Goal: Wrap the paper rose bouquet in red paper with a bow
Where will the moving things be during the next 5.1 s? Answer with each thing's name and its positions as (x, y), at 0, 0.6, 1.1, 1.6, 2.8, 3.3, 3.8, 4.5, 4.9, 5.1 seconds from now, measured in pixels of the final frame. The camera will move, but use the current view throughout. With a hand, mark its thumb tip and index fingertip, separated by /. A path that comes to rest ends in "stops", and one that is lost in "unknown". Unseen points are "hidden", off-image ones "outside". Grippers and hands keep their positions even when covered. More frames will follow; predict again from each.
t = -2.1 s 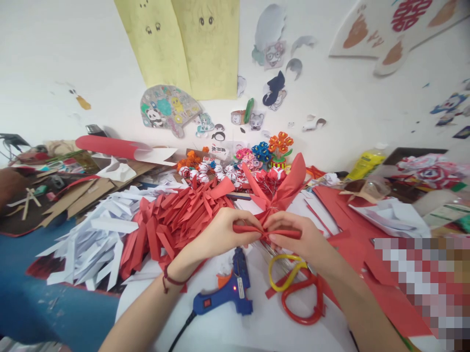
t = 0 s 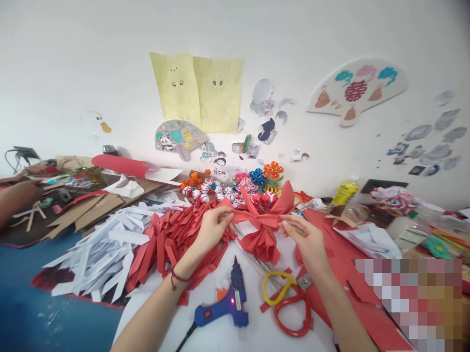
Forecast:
red paper bow: (257, 218) (265, 225) (265, 226) (278, 221) (277, 224) (272, 224) (274, 230) (270, 251) (264, 253) (263, 253)
paper rose bouquet in red wrapping: (265, 217) (265, 217) (264, 215) hidden (279, 210) (273, 214) (268, 221) stops
left hand: (237, 214)/(236, 217) (253, 220)/(251, 219) (255, 222)/(252, 222) (262, 217)/(259, 217) (262, 217)/(259, 217) (259, 218)/(256, 220) (247, 221)/(247, 224) (249, 245)/(251, 248) (246, 250)/(251, 253) (248, 248)/(253, 252)
right hand: (283, 222)/(283, 219) (283, 225)/(293, 219) (265, 226)/(269, 225) unknown

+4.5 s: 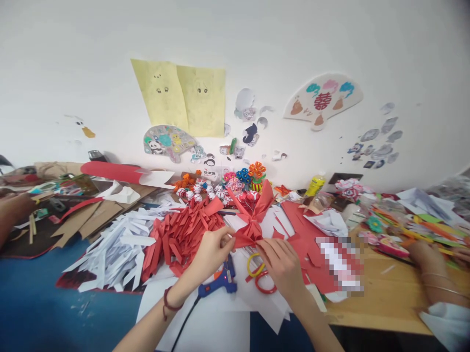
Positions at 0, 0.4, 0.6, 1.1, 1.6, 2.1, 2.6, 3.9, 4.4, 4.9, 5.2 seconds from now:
red paper bow: (250, 242) (247, 243) (246, 243) (265, 254) (265, 258) (263, 253) (248, 258) (243, 262) (245, 262) (248, 257) (246, 256)
blue hot glue gun: (225, 279) (225, 279) (225, 279) (227, 274) (227, 275) (217, 276) (219, 282) (220, 287) (209, 282) (205, 282) (197, 276)
left hand: (235, 239)/(237, 241) (234, 242)/(237, 244) (235, 241)/(239, 243) (217, 283)/(215, 272) (216, 285)/(220, 269) (202, 288)/(210, 268) (202, 292)/(212, 272) (202, 298)/(214, 277) (195, 297)/(202, 279) (194, 294)/(202, 288) (192, 283)/(204, 285)
right hand: (262, 246)/(258, 242) (259, 246)/(253, 243) (258, 245)/(251, 242) (268, 251)/(266, 254) (265, 258)/(270, 261) (260, 253)/(263, 260) (246, 260)/(242, 257) (244, 262)/(237, 257) (244, 265)/(240, 259) (248, 259)/(250, 261) (244, 260)/(247, 260)

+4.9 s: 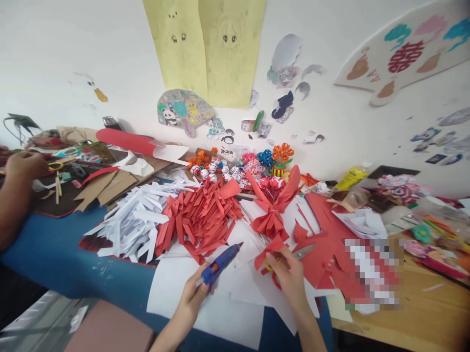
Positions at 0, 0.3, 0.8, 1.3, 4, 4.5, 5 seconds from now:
red paper bow: (267, 251) (265, 249) (261, 258) (263, 267) hidden hidden hidden
blue hot glue gun: (217, 267) (211, 261) (216, 276) (226, 295) (224, 297) (223, 295) (225, 299)
left hand: (206, 280)/(213, 271) (206, 271)/(218, 273) (206, 291)/(216, 292) (210, 316)/(225, 309) (209, 311)/(225, 308) (207, 311)/(223, 306) (207, 314)/(222, 311)
right hand: (268, 253)/(269, 255) (264, 254)/(266, 253) (259, 263)/(262, 262) (262, 271)/(268, 270) unknown

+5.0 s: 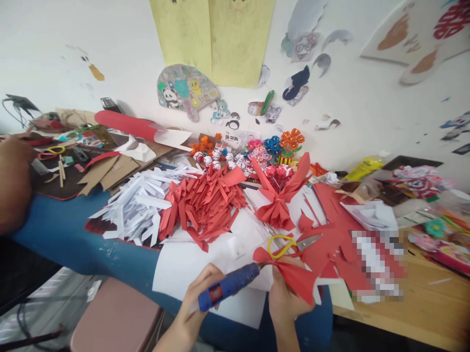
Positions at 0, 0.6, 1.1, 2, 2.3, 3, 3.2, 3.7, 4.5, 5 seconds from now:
red paper bow: hidden (309, 239) (313, 216) (283, 187) (289, 185) (289, 201) (287, 203) stops
blue hot glue gun: (228, 286) (234, 269) (235, 248) (239, 258) stops
left hand: (210, 299)/(225, 296) (213, 271)/(228, 257) (217, 254)/(229, 240) (245, 231)/(247, 224) (261, 208)/(256, 207) (266, 213)/(265, 217) stops

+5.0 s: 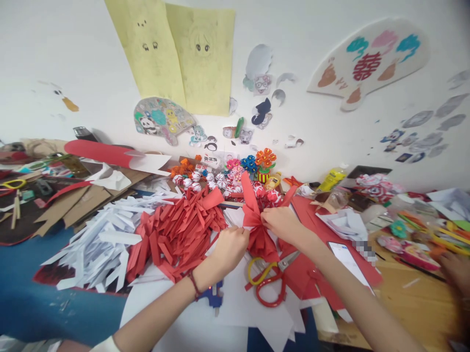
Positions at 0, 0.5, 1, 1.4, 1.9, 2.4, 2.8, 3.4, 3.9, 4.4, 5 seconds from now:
red paper bow: (261, 223) (261, 223) (263, 224) (267, 225) (281, 238) (291, 266) (291, 270) (287, 268) (287, 274) (286, 273) (287, 278)
paper rose bouquet in red wrapping: (261, 217) (261, 217) (262, 217) (266, 217) (275, 213) (278, 219) (278, 221) (274, 220) (279, 226) (276, 227) (275, 230)
left hand: (242, 238)/(243, 241) (243, 237)/(242, 242) (245, 237)/(242, 244) (249, 241)/(248, 247) (266, 257)/(274, 247) (280, 287)/(283, 274) (288, 300)/(286, 284) (280, 292)/(277, 281) (280, 278)/(277, 276) (277, 271)/(270, 274) (281, 283)/(277, 280)
right hand: (267, 220)/(267, 223) (286, 219)/(288, 223) (269, 234)/(264, 244) (265, 235)/(264, 234) (273, 250)/(271, 239) (277, 286)/(277, 269) (274, 295)/(277, 279) (273, 290)/(273, 276) (276, 293)/(278, 279) (272, 293)/(274, 270) (279, 296)/(275, 270)

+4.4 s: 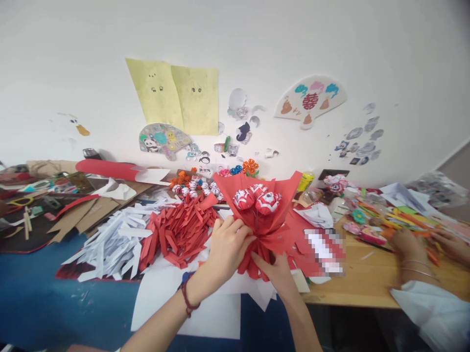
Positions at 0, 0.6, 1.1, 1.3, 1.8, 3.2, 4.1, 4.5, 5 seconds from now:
red paper bow: (262, 240) (262, 241) (263, 243) (263, 243) (264, 246) (267, 251) stops
paper rose bouquet in red wrapping: (260, 218) (259, 219) (260, 221) (259, 222) (259, 224) (263, 226) (265, 228) (268, 230) (269, 230)
left hand: (254, 233)/(250, 236) (256, 238)/(254, 239) (255, 240)/(254, 244) (255, 241)/(252, 245) (255, 243)/(253, 248) (259, 245)/(261, 247) (263, 244)/(258, 245) (264, 244)/(256, 247) (260, 244)/(258, 249)
right hand: (253, 251)/(255, 240) (255, 248)/(256, 239) (257, 249)/(259, 238) (257, 249)/(260, 239) (257, 253)/(259, 245) (259, 257)/(262, 248) (261, 259)/(263, 249) (259, 256)/(259, 248) (263, 252)/(266, 245)

